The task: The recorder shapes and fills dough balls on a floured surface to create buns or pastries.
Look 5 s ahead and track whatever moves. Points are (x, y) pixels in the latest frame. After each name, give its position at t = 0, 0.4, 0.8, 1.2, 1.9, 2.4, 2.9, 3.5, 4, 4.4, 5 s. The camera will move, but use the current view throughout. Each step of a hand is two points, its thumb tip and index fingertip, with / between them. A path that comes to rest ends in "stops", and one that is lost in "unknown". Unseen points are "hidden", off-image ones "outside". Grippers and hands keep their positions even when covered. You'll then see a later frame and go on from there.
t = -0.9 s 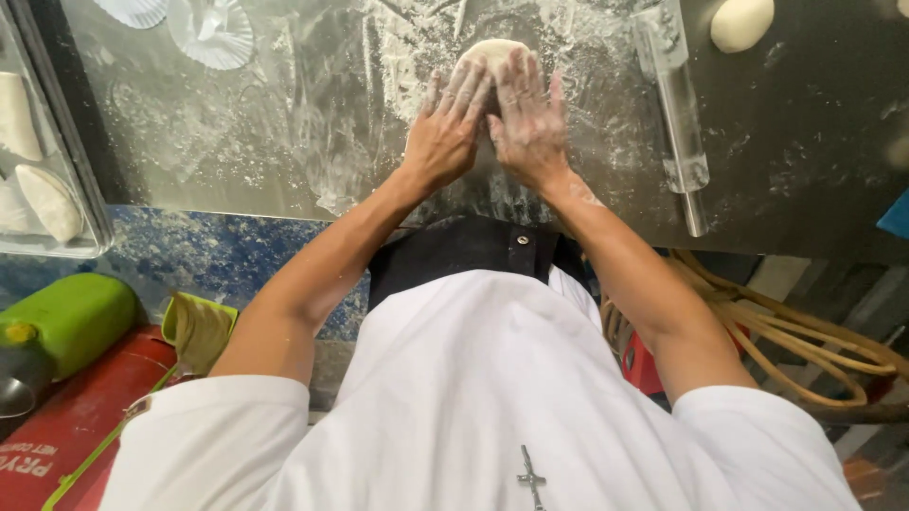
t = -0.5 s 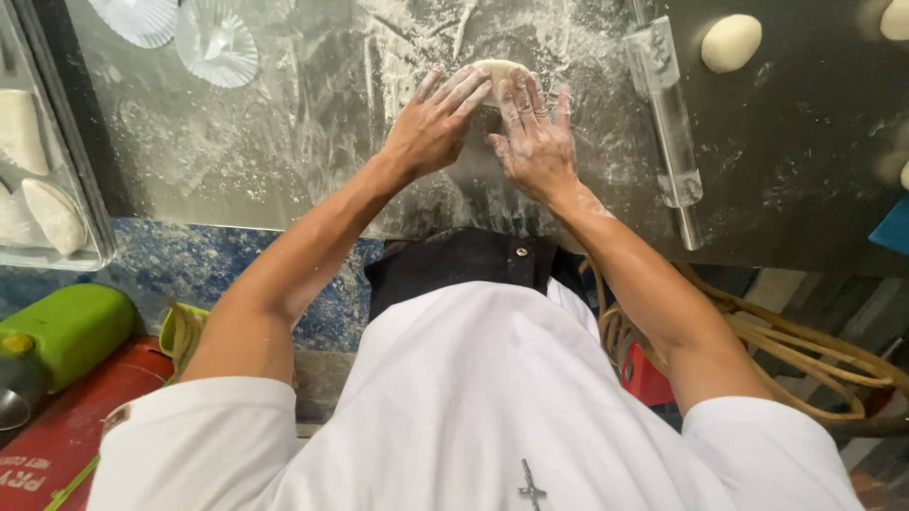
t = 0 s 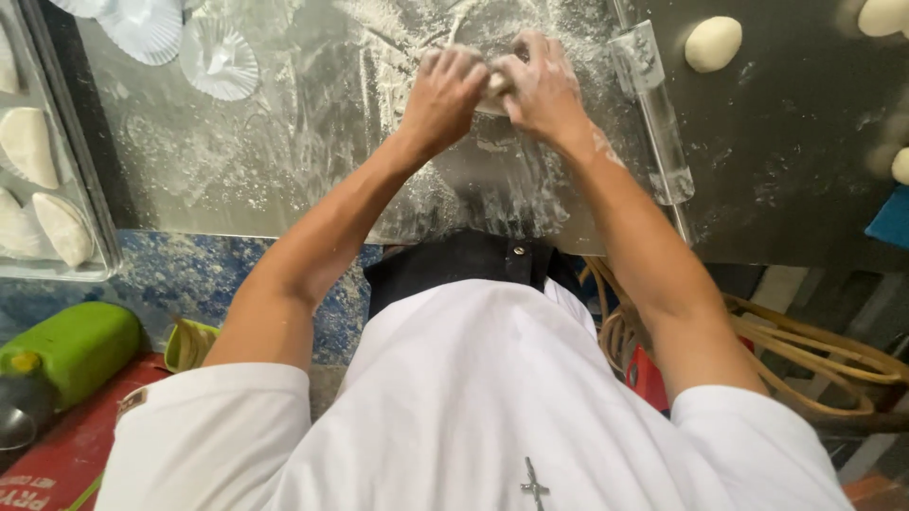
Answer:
flattened dough piece: (496, 87) (487, 92) (496, 112) (503, 103) (355, 122) (366, 126) (364, 129) (376, 124) (380, 123) (369, 129) (364, 136)
left hand: (472, 85)/(472, 75) (482, 102)/(479, 100) (362, 128)/(340, 104) (462, 104)/(443, 62) (358, 151)/(361, 135) (363, 129)/(354, 129) (351, 125)/(335, 111) (371, 152)/(372, 116) (354, 122)/(346, 112) (362, 143)/(348, 133) (365, 147)/(362, 141)
right hand: (501, 93)/(501, 74) (499, 98)/(498, 59) (527, 93)/(532, 89) (527, 77)/(528, 56) (399, 138)/(395, 130) (397, 119)/(401, 111) (397, 130)/(387, 95) (405, 164)/(407, 113) (477, 56)/(478, 15) (393, 106)/(377, 88) (381, 147)/(360, 103)

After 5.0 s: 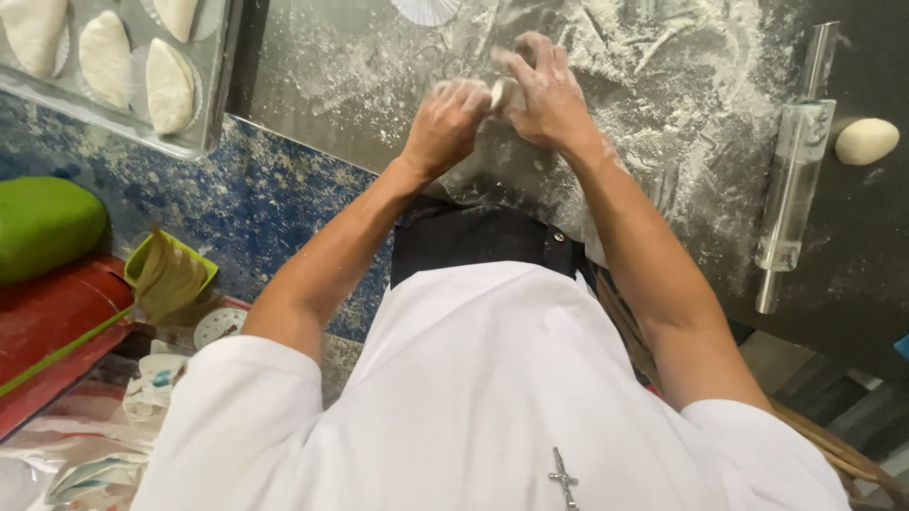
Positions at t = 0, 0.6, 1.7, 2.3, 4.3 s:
flattened dough piece: (497, 95) (456, 41) outside outside outside
round dough ball: (866, 141) (866, 141) (866, 141) (828, 122) (619, 143)
left hand: (481, 105)/(483, 97) (433, 37)/(445, 36) (387, 23)/(403, 4) (484, 136)/(485, 86) unknown
right hand: (496, 113)/(499, 58) (474, 41)/(476, 24) (686, 108)/(677, 120) (793, 120)/(816, 99) (692, 249)/(699, 238)

